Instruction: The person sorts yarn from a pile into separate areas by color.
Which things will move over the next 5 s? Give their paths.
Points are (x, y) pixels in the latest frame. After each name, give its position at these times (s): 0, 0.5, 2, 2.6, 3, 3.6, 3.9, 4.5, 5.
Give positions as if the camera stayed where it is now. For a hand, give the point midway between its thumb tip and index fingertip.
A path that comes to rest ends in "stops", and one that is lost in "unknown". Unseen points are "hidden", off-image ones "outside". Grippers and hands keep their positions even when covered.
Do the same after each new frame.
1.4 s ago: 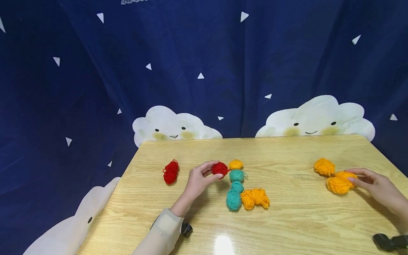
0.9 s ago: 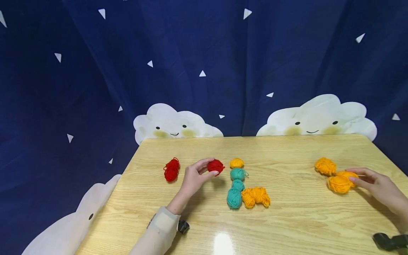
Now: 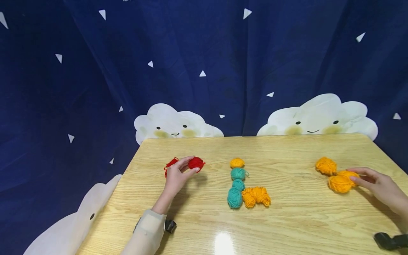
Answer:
red yarn ball: (196, 164) (187, 164) (183, 175) stops
left hand: (199, 163) (190, 164) (188, 176) stops
right hand: (351, 172) (351, 171) (351, 171) (355, 162) (334, 164) (313, 168) (304, 170) (287, 174) (275, 178)

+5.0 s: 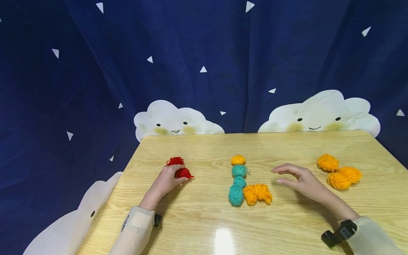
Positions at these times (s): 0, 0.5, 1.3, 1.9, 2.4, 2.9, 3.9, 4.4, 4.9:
long orange yarn bundle: (258, 193) (258, 193) (258, 194) (257, 193) (259, 187) (265, 182) (291, 169) (304, 166) (315, 164)
right hand: (276, 175) (266, 180) (257, 192) (256, 192) (260, 185) (266, 179) (293, 169) (306, 165) (317, 163)

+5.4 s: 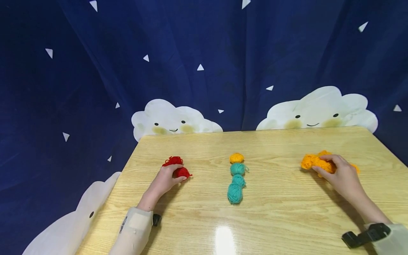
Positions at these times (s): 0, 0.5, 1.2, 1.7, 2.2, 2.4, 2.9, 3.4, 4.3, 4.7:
right hand: (319, 162) (319, 167) (322, 166) (322, 165) (321, 162) (320, 162) (317, 160) (306, 158) (280, 155) (262, 154)

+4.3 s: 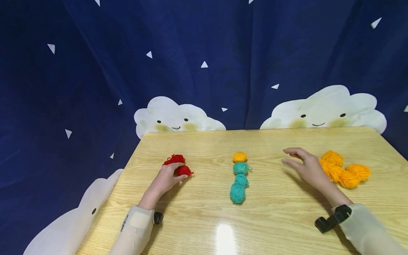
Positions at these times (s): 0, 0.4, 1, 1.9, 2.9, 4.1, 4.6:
small yellow-orange yarn ball: (240, 157) (240, 157) (240, 157) (239, 158) (251, 155) (275, 154) (290, 151)
right hand: (284, 155) (265, 153) (246, 152) (237, 157) (250, 153) (274, 152) (289, 149)

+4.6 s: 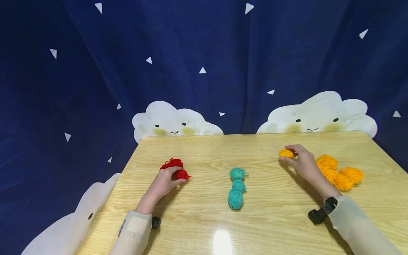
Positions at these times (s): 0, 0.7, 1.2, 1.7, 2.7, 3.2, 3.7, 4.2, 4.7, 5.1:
small yellow-orange yarn ball: (286, 154) (300, 155) (304, 156) (306, 160) stops
left hand: (186, 174) (185, 175) (185, 174) (185, 174) (194, 166) (202, 166) (212, 166) (226, 167) (234, 168) (239, 170)
right hand: (285, 152) (298, 153) (303, 154) (305, 158) stops

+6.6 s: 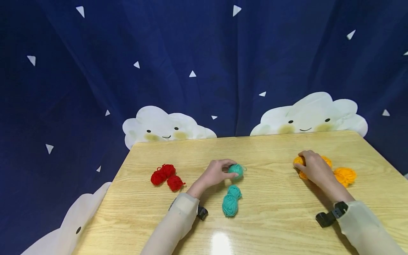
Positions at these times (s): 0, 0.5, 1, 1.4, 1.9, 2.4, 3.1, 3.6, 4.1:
round teal yarn ball: (235, 171) (234, 163) (231, 160) (228, 161) stops
left hand: (240, 169) (238, 161) (235, 157) (231, 157) stops
right hand: (298, 160) (298, 160) (298, 160) (299, 157) (293, 156) (284, 159) (269, 169) (251, 179) (238, 186)

